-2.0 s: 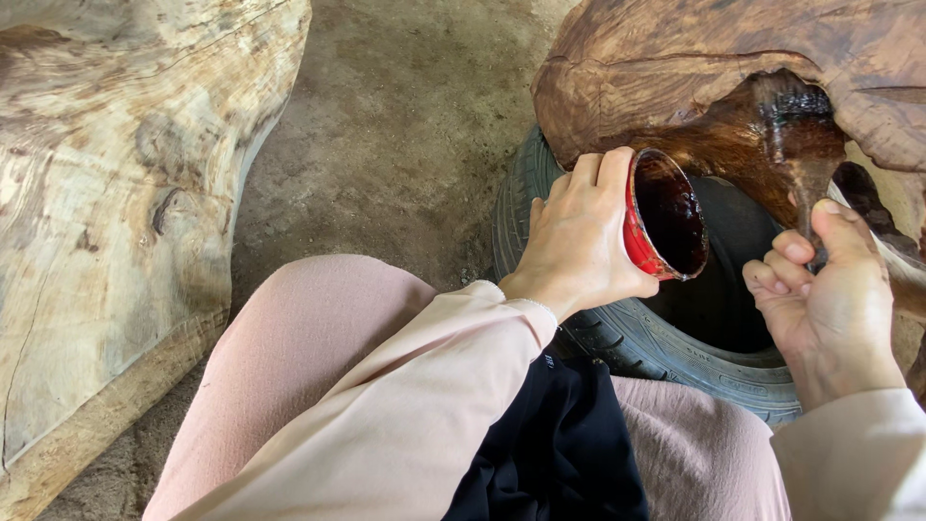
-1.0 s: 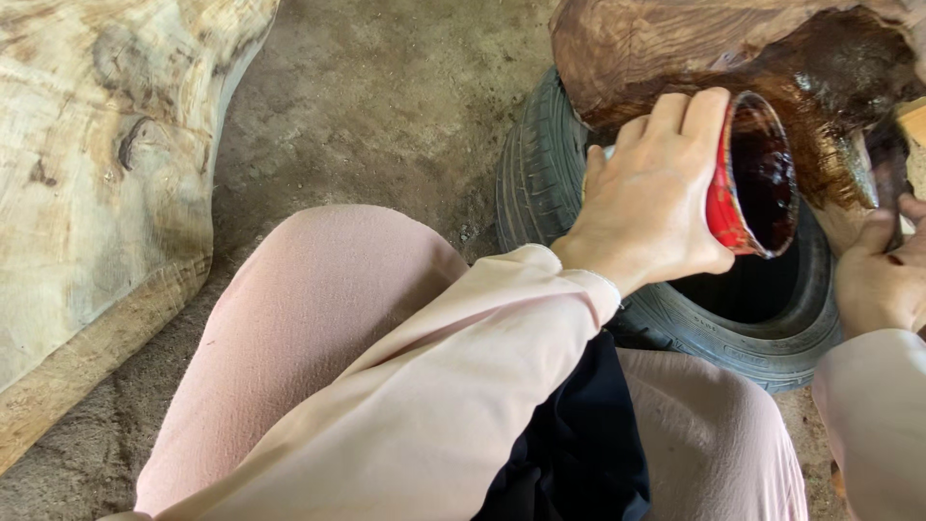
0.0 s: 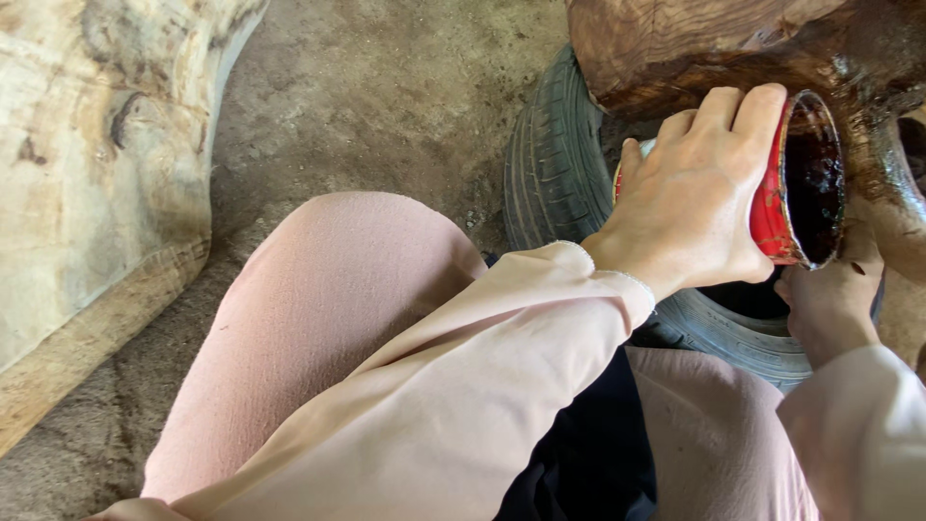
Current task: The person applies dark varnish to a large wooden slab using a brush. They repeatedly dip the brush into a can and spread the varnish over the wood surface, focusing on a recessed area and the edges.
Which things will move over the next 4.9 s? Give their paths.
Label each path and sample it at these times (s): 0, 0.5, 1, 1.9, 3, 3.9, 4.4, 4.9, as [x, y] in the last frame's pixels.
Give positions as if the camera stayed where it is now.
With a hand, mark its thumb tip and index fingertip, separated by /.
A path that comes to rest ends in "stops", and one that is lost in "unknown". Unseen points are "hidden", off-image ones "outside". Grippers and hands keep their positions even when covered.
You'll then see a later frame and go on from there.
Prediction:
red varnish can: [776, 182] [761, 191] [768, 215] [775, 211] [766, 226] [767, 233] [780, 222] [791, 214]
paintbrush: hidden hidden hidden [865, 236] hidden [849, 273] [861, 272] [875, 270]
left hand: [765, 262]/[779, 99] [740, 264]/[764, 104] [756, 291]/[779, 129] [760, 289]/[785, 126] [759, 294]/[780, 144] [759, 304]/[785, 147] [778, 294]/[793, 134] [791, 293]/[807, 119]
right hand: [846, 221]/[835, 222] [838, 237]/[833, 236] [872, 268]/[872, 266] [868, 253]/[875, 251] [798, 254]/[821, 243] [801, 259]/[845, 247] [793, 248]/[850, 228] [786, 245]/[860, 220]

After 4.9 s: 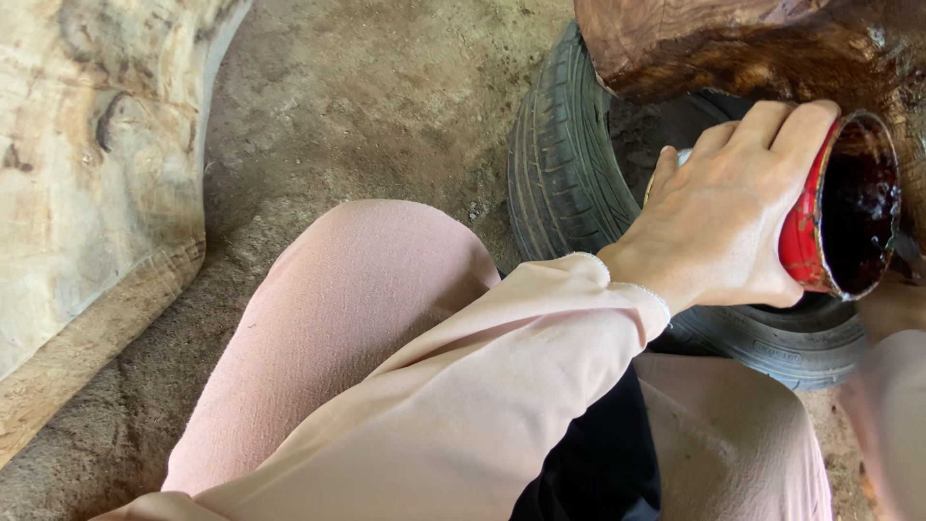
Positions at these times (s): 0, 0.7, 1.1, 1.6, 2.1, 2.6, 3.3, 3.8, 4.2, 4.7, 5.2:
red varnish can: [812, 205] [824, 195] [830, 189] [815, 176] [796, 136] [794, 161] [784, 201] [784, 204] [786, 200] [787, 202] [780, 200]
paintbrush: [906, 258] outside hidden hidden hidden hidden hidden hidden hidden hidden hidden
left hand: [810, 289]/[833, 101] [815, 274]/[842, 96] [812, 270]/[842, 92] [799, 264]/[830, 78] [780, 226]/[799, 32] [770, 245]/[805, 65] [768, 270]/[802, 102] [774, 277]/[796, 109] stops
right hand: [809, 232]/[891, 204] [859, 231]/[917, 223] [902, 166]/[923, 163] outside [923, 225]/[886, 226] [924, 198]/[887, 194] [857, 283]/[831, 269] [851, 250]/[823, 229] [846, 227]/[816, 203] [854, 218]/[820, 191] [857, 154]/[827, 129]

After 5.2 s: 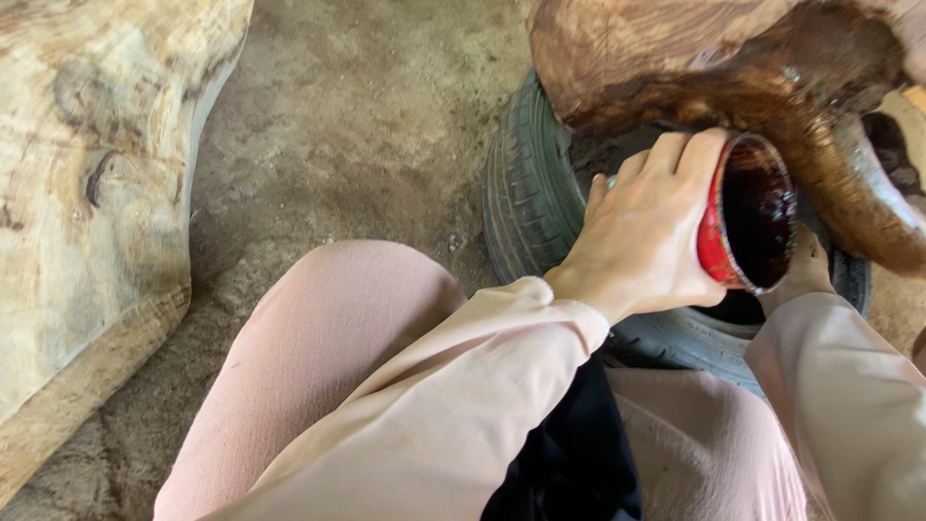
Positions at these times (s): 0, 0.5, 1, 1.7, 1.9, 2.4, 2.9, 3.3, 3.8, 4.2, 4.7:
red varnish can: [722, 214] [700, 191] [700, 189] [683, 182] [675, 183] [679, 190] [670, 186] [667, 188] [685, 185] [689, 179] [702, 180]
paintbrush: hidden hidden [790, 217] [812, 204] [818, 200] [837, 124] [808, 122] [857, 132] [820, 140] [905, 175] [897, 182]
left hand: [727, 287]/[724, 135] [700, 269]/[699, 106] [697, 268]/[698, 106] [682, 259]/[676, 105] [670, 260]/[668, 99] [672, 270]/[674, 104] [667, 269]/[663, 100] [662, 272]/[664, 102] [682, 268]/[682, 92] [686, 262]/[684, 88] [702, 268]/[703, 83]
right hand: [794, 169]/[766, 149] [765, 171]/[735, 148] [780, 185]/[770, 184] [741, 170]/[734, 159] [823, 194]/[822, 191] [854, 172]/[864, 163] [821, 170]/[830, 147] [868, 153]/[865, 161] [815, 163]/[824, 155] [876, 192]/[878, 181] [866, 191]/[866, 180]

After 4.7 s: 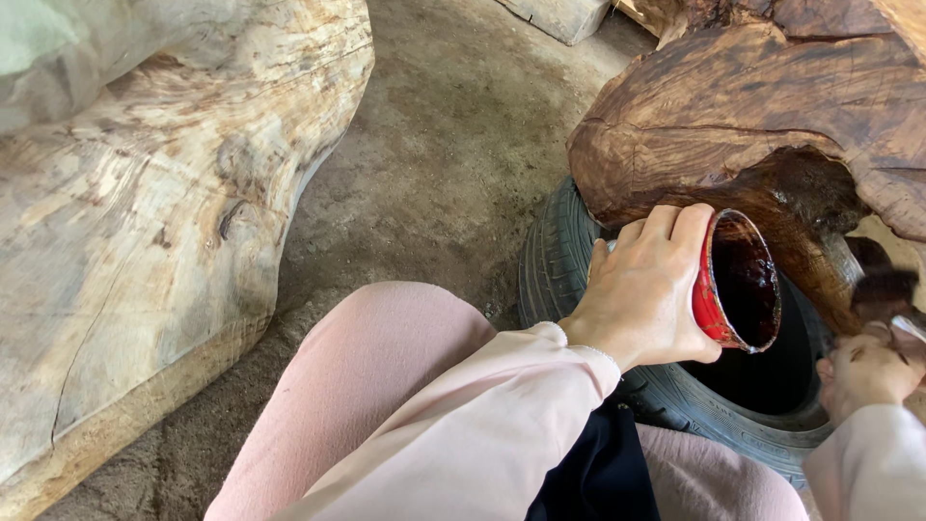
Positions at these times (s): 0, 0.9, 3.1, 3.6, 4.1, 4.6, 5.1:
red varnish can: [713, 282] [695, 279] hidden [739, 298] [755, 305] [827, 321] [843, 326]
paintbrush: [883, 307] [842, 292] hidden hidden hidden outside outside
left hand: [716, 355]/[710, 211] [697, 350]/[693, 209] unknown
right hand: [856, 312]/[856, 303] [850, 316]/[841, 309] [804, 300]/[831, 304] [793, 310]/[825, 314] [806, 322]/[843, 325] outside outside

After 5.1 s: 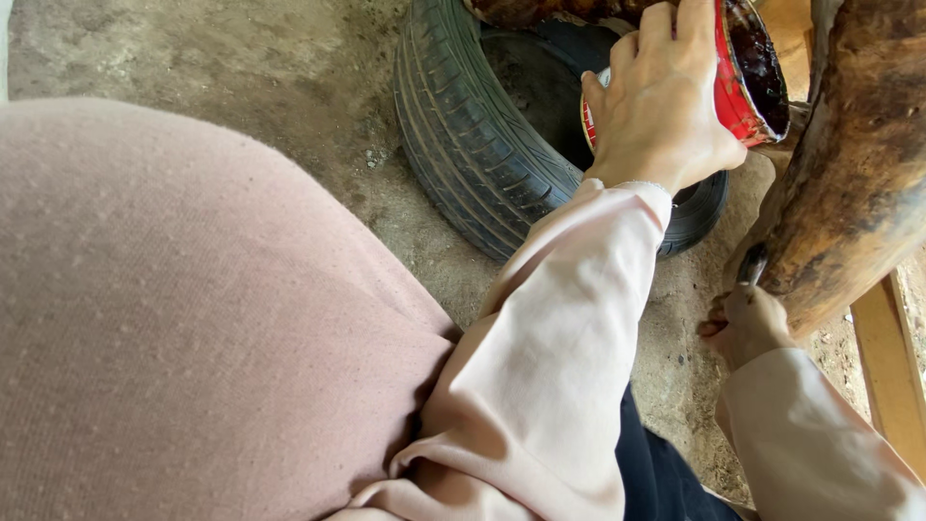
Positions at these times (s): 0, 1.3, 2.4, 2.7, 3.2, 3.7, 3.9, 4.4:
red varnish can: [728, 80] [642, 93] [662, 111] [680, 111] [668, 105] [706, 156] [721, 163] [714, 143]
paintbrush: [752, 271] [810, 119] [769, 272] [768, 223] [793, 196] [794, 212] [799, 225] [799, 206]
left hand: [732, 150]/outside [650, 171]/[638, 9] [686, 172]/[638, 50] [704, 173]/[657, 44] [690, 163]/[644, 37] [714, 222]/[691, 88] [723, 232]/[705, 91] [723, 220]/[696, 77]
right hand: [734, 287]/[729, 289] [854, 147]/[856, 125] [779, 294]/[756, 290] [750, 229]/[751, 228] [775, 210]/[769, 216] [777, 252]/[779, 258] [786, 252]/[790, 247] [804, 244]/[806, 244]

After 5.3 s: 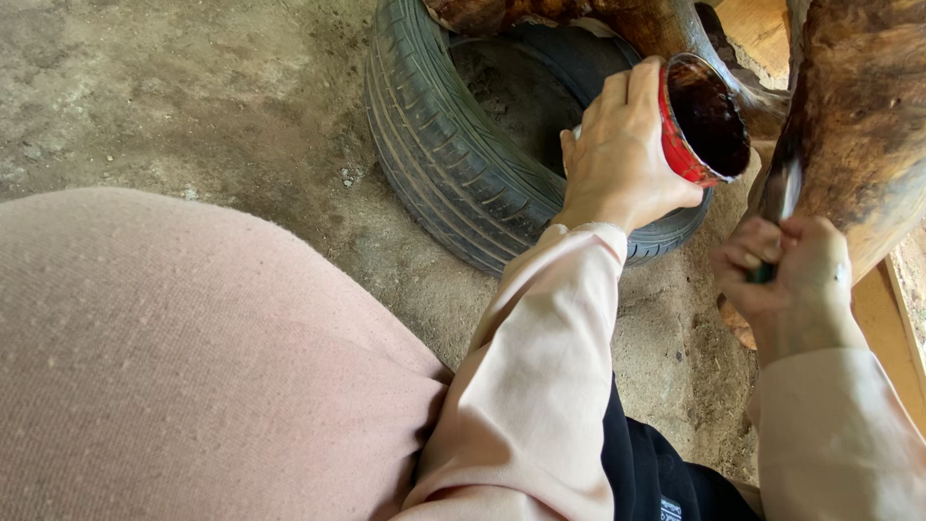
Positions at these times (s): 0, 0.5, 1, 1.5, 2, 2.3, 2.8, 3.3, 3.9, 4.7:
red varnish can: [684, 126] [654, 123] [637, 108] [632, 108] [633, 116] [629, 115] [633, 117] [630, 117] [630, 122] [631, 124]
paintbrush: [780, 198] [762, 172] [769, 117] [824, 156] [829, 93] [821, 86] [817, 79] [822, 89] [837, 162] [881, 185]
left hand: [705, 200]/[655, 59] [677, 188]/[625, 61] [665, 174]/[610, 44] [656, 175]/[601, 45] [656, 185]/[605, 54] [653, 182]/[600, 53] [659, 182]/[605, 54] [656, 184]/[602, 55] [655, 187]/[606, 61] [652, 191]/[603, 63]
right hand: [784, 226]/[783, 233] [763, 191]/[758, 203] [759, 140]/[747, 139] [833, 184]/[817, 186] [860, 154]/[823, 144] [826, 129]/[822, 144] [819, 130]/[823, 130] [840, 131]/[863, 135] [853, 189]/[826, 185] [872, 215]/[853, 211]

